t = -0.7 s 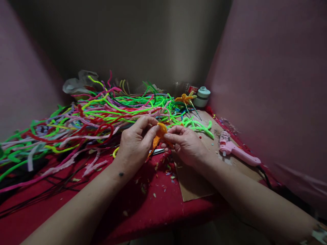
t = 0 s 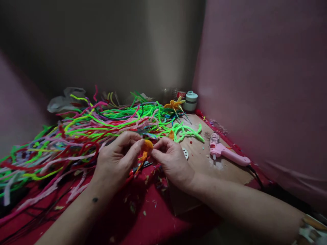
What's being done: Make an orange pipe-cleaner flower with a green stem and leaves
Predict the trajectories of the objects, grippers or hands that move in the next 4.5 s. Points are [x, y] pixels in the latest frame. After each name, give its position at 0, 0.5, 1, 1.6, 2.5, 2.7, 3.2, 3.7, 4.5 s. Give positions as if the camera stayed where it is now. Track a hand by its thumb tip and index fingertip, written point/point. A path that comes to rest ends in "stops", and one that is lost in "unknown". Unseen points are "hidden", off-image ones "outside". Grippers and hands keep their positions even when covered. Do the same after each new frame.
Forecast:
orange pipe-cleaner petal: [147, 146] [146, 148] [146, 144] [147, 146] [146, 147] [145, 148] [145, 149] [144, 140] [134, 137]
left hand: [145, 142]/[142, 145] [145, 144]/[142, 145] [137, 136]/[134, 133] [143, 144]/[143, 142] [140, 143]/[140, 146] [139, 143]/[139, 146] [138, 144]/[139, 148] [138, 134]/[139, 138] [128, 131]/[128, 136]
right hand: [149, 151]/[154, 152] [149, 153]/[154, 151] [150, 150]/[154, 150] [150, 151]/[155, 151] [150, 152]/[155, 153] [150, 154]/[154, 154] [149, 155]/[153, 156] [145, 146]/[153, 146] [145, 137]/[150, 140]

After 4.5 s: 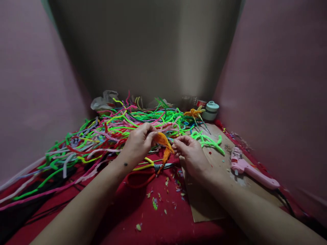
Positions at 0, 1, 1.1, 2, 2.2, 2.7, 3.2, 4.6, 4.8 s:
orange pipe-cleaner petal: [162, 140] [162, 144] [163, 145] [171, 134] [167, 136] [168, 135] [170, 146] [171, 151] [169, 148]
left hand: [158, 133]/[157, 137] [161, 137]/[160, 139] [162, 137]/[161, 138] [170, 151]/[164, 154] [165, 140]/[164, 137] [166, 138]/[164, 139] [168, 150]/[167, 151] [173, 153]/[171, 144] [169, 148]/[166, 140]
right hand: [173, 141]/[176, 144] [167, 151]/[169, 153] [166, 153]/[169, 153] [175, 141]/[183, 134] [176, 143]/[182, 136] [175, 146]/[175, 134] [179, 138]/[180, 129] [173, 149]/[173, 141] [174, 147]/[173, 139]

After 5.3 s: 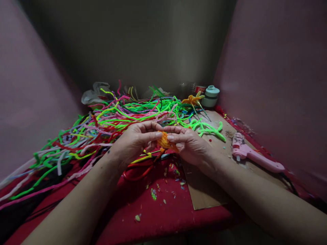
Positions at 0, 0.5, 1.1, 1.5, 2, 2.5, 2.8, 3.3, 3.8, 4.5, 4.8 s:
orange pipe-cleaner petal: [165, 141] [165, 144] [165, 145] [160, 135] [160, 134] [160, 134] [160, 134] [160, 133] [160, 134] [161, 128] [163, 128]
left hand: [164, 136]/[161, 133] [163, 137]/[161, 133] [163, 137]/[160, 134] [156, 131]/[152, 129] [157, 130]/[152, 129] [157, 129]/[152, 128] [157, 129]/[153, 128] [156, 128]/[153, 128] [158, 130]/[154, 131] [153, 121]/[156, 127] [158, 127]/[156, 122]
right hand: [168, 141]/[167, 130] [168, 142]/[164, 130] [168, 142]/[166, 129] [176, 121]/[171, 127] [173, 129]/[171, 133] [172, 127]/[177, 139] [172, 130]/[173, 136] [165, 139]/[168, 133] [167, 137]/[166, 139] [168, 133]/[170, 134] [169, 135]/[168, 132]

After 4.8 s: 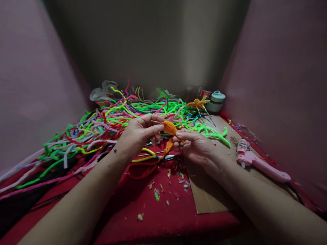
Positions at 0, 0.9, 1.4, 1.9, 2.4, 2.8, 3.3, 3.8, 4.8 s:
orange pipe-cleaner petal: [170, 129] [167, 132] [167, 134] [163, 131] [163, 130] [162, 131] [172, 123] [171, 125] [175, 127]
pink hot glue gun: [255, 160] [255, 160] [255, 160] [255, 160] [255, 160] [255, 160] [255, 160] [255, 160] [249, 154]
left hand: [166, 127]/[164, 122] [166, 128]/[164, 128] [164, 128]/[162, 128] [159, 125]/[156, 127] [160, 124]/[156, 126] [161, 126]/[159, 128] [174, 133]/[173, 135] [173, 136]/[173, 135] [179, 137]/[173, 139]
right hand: [176, 136]/[175, 133] [174, 139]/[178, 137] [175, 138]/[172, 137] [179, 128]/[184, 133] [187, 120]/[191, 135] [170, 137]/[171, 142] [174, 134]/[173, 136] [172, 140]/[172, 141] [256, 162]/[250, 150]

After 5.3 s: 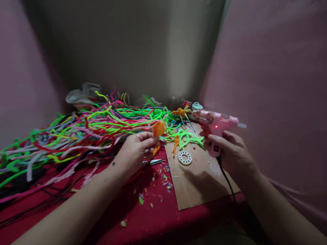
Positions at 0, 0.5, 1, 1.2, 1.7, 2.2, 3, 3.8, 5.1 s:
orange pipe-cleaner petal: [158, 129] [141, 121] stops
pink hot glue gun: [216, 127] [193, 128] [168, 129] [168, 130] [169, 130] [169, 131] [169, 131] hidden [168, 132]
left hand: [160, 139]/[157, 140] [144, 129]/[144, 133] [146, 131]/[146, 134] [146, 131]/[146, 135] [146, 131]/[145, 135] stops

